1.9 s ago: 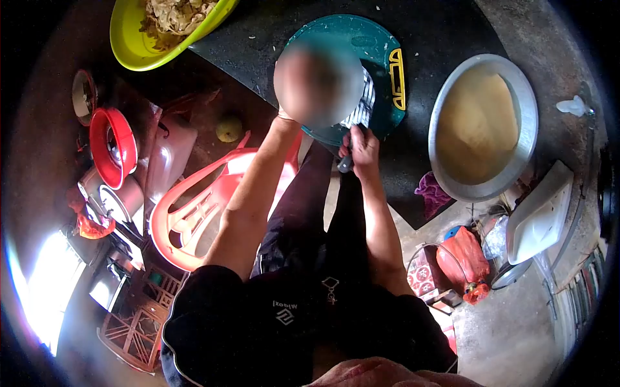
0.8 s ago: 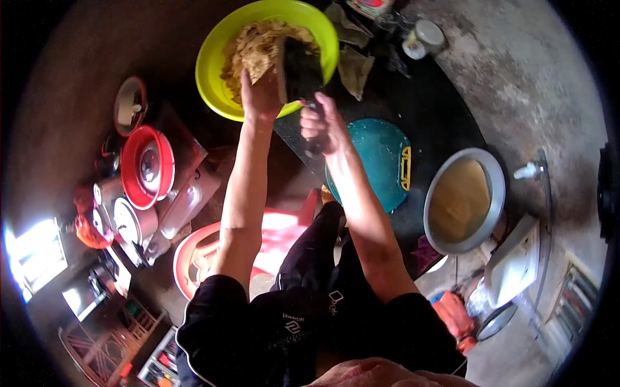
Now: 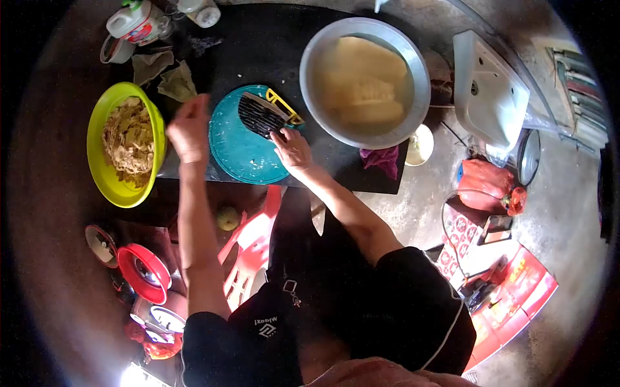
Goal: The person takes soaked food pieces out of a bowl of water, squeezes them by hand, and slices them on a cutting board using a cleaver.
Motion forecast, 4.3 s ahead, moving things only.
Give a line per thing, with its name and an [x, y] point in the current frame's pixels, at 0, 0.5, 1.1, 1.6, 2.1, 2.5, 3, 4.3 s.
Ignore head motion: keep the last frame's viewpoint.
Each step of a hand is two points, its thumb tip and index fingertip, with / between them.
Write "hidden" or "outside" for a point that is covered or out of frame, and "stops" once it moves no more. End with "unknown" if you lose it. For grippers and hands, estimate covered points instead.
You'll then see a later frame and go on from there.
black ribbed cleaver: [264, 117] [262, 120] [262, 120] [262, 120] [262, 120] [262, 120] [262, 120] [263, 139]
pale yellow soaked food slab: [360, 95] [355, 89] [360, 85] [352, 88] [357, 74] [357, 76] [283, 90] [244, 145]
left hand: [203, 99]/[202, 96] [347, 97]/[350, 98] [351, 66]/[344, 65] [335, 63]/[330, 65] [349, 57]/[337, 55] [361, 62]/[328, 60] [277, 77]/[247, 81] [259, 151]/[252, 138]
right hand: [277, 144]/[272, 131] [360, 93]/[354, 80] [377, 106]/[379, 82] [369, 99]/[370, 95] [379, 87]/[378, 81] [370, 92]/[365, 72] [352, 99]/[366, 64] [281, 161]/[275, 143]

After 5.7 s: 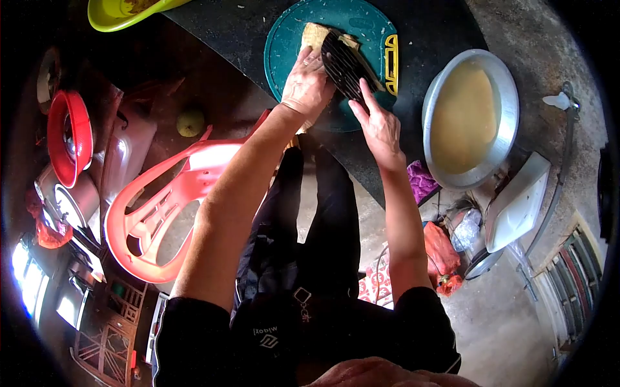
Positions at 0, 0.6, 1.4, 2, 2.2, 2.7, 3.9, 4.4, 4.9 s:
black ribbed cleaver: [347, 68] [342, 72] [321, 41] [333, 52] [339, 67] [347, 68] [312, 32] [319, 37] [329, 23]
left hand: [333, 77]/[342, 55] [331, 81]/[338, 60] [335, 76]/[341, 58] [337, 73]/[341, 58] [334, 78]/[340, 58] [336, 77]/[340, 58] [332, 76]/[338, 57] [334, 73]/[342, 58] [344, 84]/[339, 51]
right hand: [350, 105]/[362, 81] [347, 111]/[359, 86] [334, 77]/[345, 51] [344, 87]/[354, 65] [346, 104]/[355, 80] [357, 103]/[364, 80] [323, 61]/[333, 42] [335, 74]/[342, 49] [344, 52]/[350, 35]

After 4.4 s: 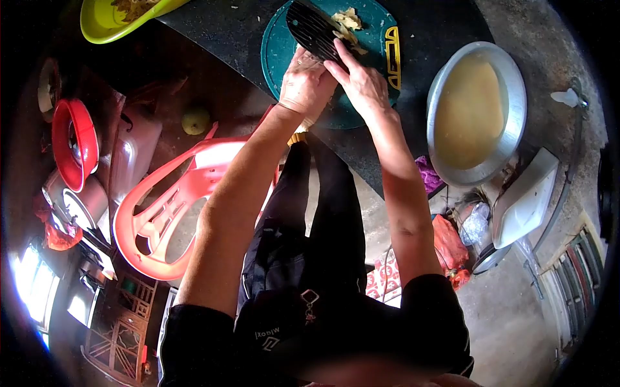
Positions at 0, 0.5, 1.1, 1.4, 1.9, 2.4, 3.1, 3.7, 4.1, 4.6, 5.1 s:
black ribbed cleaver: [316, 33] [325, 19] [334, 48] [330, 63] [345, 76] [319, 56] [337, 74] [333, 72] [297, 41] [339, 72] [294, 41]
pale yellow soaked food slab: [316, 60] [316, 55] [299, 74] [303, 72] [307, 70] [302, 73] [312, 72] [304, 74] [296, 79] [306, 72] [301, 76]
left hand: [333, 70]/[339, 54] [343, 81]/[336, 47] [330, 87]/[332, 65] [324, 87]/[327, 71] [325, 84]/[329, 68] [329, 83]/[328, 69] [321, 87]/[321, 75] [325, 86]/[326, 70] [329, 84]/[327, 72] [325, 85]/[325, 71] [333, 82]/[328, 73]
right hand: [333, 71]/[340, 45] [341, 49]/[347, 30] [352, 89]/[362, 60] [346, 100]/[353, 69] [362, 112]/[368, 83] [339, 91]/[345, 60] [356, 111]/[362, 80] [354, 106]/[360, 73] [321, 70]/[325, 37] [358, 106]/[362, 74] [317, 66]/[320, 35]

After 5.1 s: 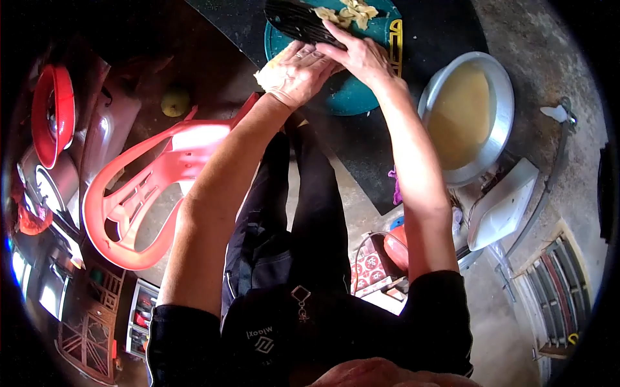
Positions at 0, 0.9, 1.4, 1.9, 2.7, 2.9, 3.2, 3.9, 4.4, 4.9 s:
black ribbed cleaver: [302, 22] [311, 34] [324, 20] [340, 62] [320, 35] [344, 50] [357, 24] [323, 46] [339, 23] [337, 64]
right hand: [321, 50]/[328, 21] [332, 66]/[342, 36] [345, 46]/[351, 30] [356, 97]/[364, 69] [337, 73]/[345, 43] [357, 82]/[359, 56] [360, 54]/[365, 46] [339, 78]/[349, 52] [353, 48]/[354, 44] [357, 98]/[365, 68]

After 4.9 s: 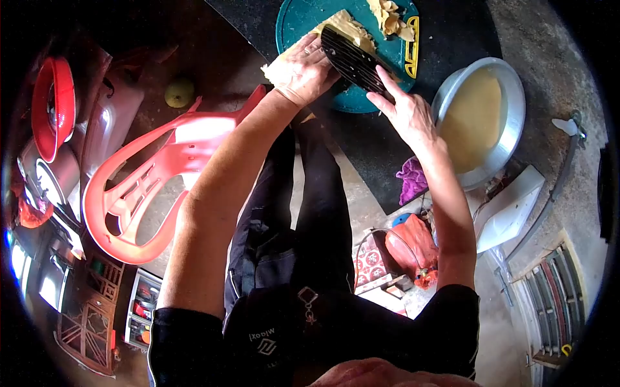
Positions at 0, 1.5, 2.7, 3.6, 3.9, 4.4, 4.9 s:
black ribbed cleaver: [352, 61] [338, 50] [348, 69] [373, 30] [350, 76] [347, 64] [363, 79]
left hand: [338, 70]/[344, 51] [336, 72]/[336, 54] [334, 76]/[346, 64] [339, 71]/[355, 60] [333, 75]/[348, 60] [330, 74]/[341, 59] [336, 73]/[343, 64]
right hand: [370, 98]/[380, 67] [353, 84]/[366, 50] [352, 111]/[370, 85] [374, 51]/[378, 42] [346, 118]/[366, 93] [344, 102]/[367, 78] [357, 114]/[378, 93]

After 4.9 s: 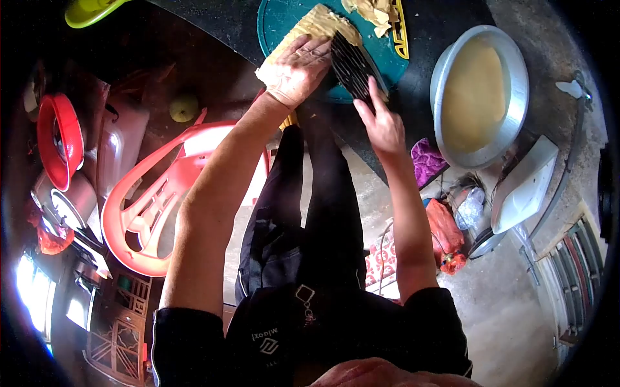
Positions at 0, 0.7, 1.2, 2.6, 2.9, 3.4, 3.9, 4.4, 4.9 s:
black ribbed cleaver: [354, 68] [335, 65] [348, 67] [329, 55] [336, 54] [349, 13] [320, 49] [327, 49] [341, 68]
right hand: [353, 104]/[372, 79] [342, 107]/[359, 78] [346, 102]/[365, 79] [335, 94]/[356, 64] [340, 91]/[352, 66] [352, 30]/[355, 31] [329, 90]/[346, 58] [333, 89]/[353, 58] [349, 109]/[365, 82]

